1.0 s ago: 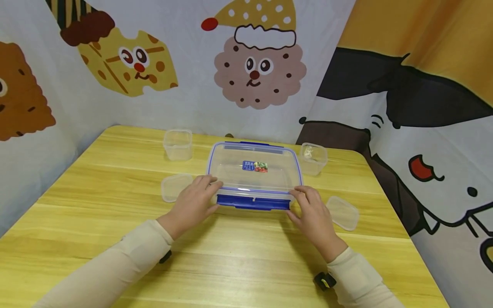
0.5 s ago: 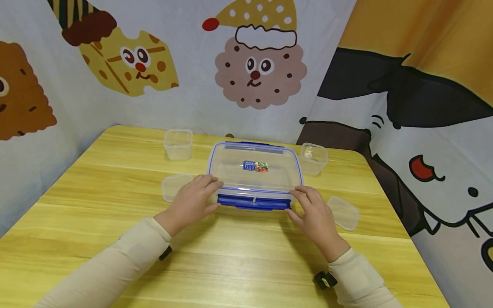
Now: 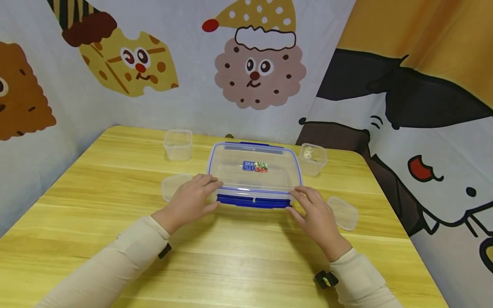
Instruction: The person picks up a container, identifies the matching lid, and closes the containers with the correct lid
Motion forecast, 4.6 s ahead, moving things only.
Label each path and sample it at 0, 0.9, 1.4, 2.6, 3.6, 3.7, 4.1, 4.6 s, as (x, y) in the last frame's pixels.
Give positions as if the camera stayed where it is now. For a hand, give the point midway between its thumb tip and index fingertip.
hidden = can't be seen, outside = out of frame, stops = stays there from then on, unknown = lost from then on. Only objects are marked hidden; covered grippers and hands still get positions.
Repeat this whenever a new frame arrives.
left hand: (222, 193) (222, 190) (223, 189) (219, 183) (208, 169) (208, 169) (208, 173) (210, 177)
right hand: (290, 201) (291, 198) (292, 197) (294, 190) (305, 183) (306, 184) (305, 186) (300, 188)

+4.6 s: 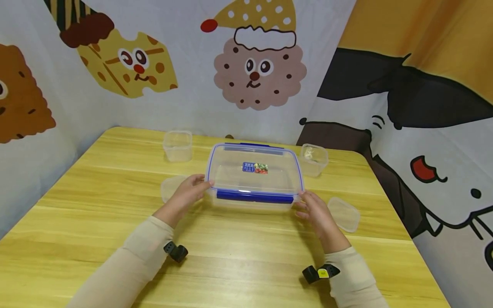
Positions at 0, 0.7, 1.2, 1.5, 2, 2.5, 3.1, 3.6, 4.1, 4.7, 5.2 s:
large clear container with blue-latched lid: (255, 176) (255, 176) (254, 174) (253, 170) (252, 164) (252, 157) (249, 152) stops
left hand: (209, 179) (209, 179) (208, 177) (208, 174) (207, 167) (207, 159) (207, 155) (207, 154) (209, 153) stops
right hand: (301, 190) (301, 191) (299, 190) (298, 185) (299, 178) (297, 170) (291, 165) (288, 163) stops

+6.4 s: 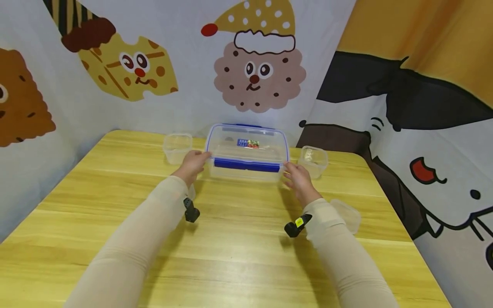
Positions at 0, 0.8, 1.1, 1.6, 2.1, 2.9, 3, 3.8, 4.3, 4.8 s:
left hand: (205, 152) (204, 153) (209, 153) (232, 151) (265, 156) (296, 152) (298, 149) (313, 151) (311, 157) (308, 161)
right hand: (288, 164) (299, 164) (304, 164) (310, 164) (319, 161) (333, 154) (333, 154) (336, 153) (335, 158) (329, 162)

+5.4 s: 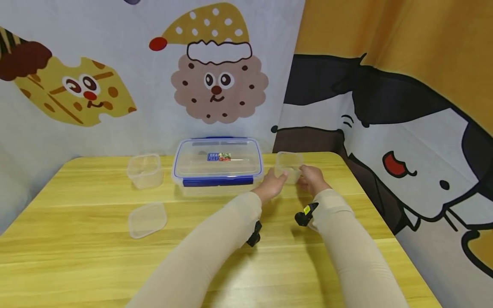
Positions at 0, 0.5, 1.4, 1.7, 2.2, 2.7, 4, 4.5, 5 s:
small clear plastic container: (289, 168) (290, 170) (296, 170) (297, 170) (293, 169) (288, 170) (248, 189) (236, 200) (231, 208)
left hand: (280, 170) (283, 172) (287, 169) (287, 168) (282, 166) (275, 168) (235, 191) (222, 202) (217, 210)
right hand: (303, 169) (305, 168) (312, 168) (313, 167) (312, 165) (304, 169) (265, 191) (253, 200) (248, 207)

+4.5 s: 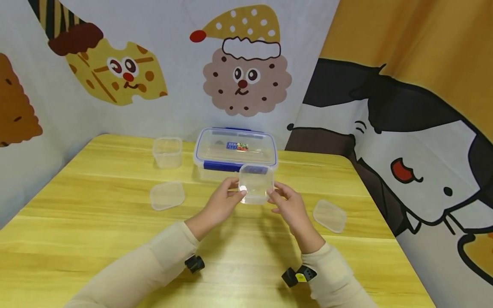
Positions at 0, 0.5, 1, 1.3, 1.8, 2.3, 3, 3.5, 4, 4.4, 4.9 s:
small clear plastic container: (256, 184) (250, 192) (246, 194) (245, 194) (246, 196) (245, 198) stops
left hand: (244, 185) (238, 191) (234, 195) (233, 196) (234, 197) stops
right hand: (271, 186) (265, 192) (261, 195) (259, 195) (260, 197) (260, 197) (260, 200) (260, 200) (263, 199) (270, 197) (282, 193)

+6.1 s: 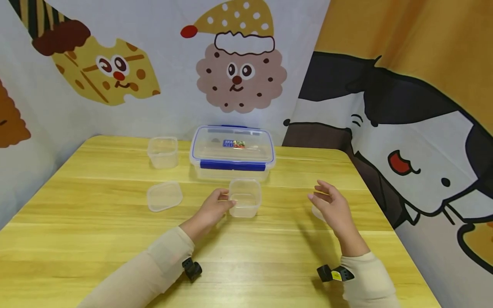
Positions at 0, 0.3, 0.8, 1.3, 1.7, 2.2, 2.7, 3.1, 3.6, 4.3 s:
right hand: (316, 188) (320, 189) (330, 193) (334, 195) (337, 200) (337, 206) (337, 209) stops

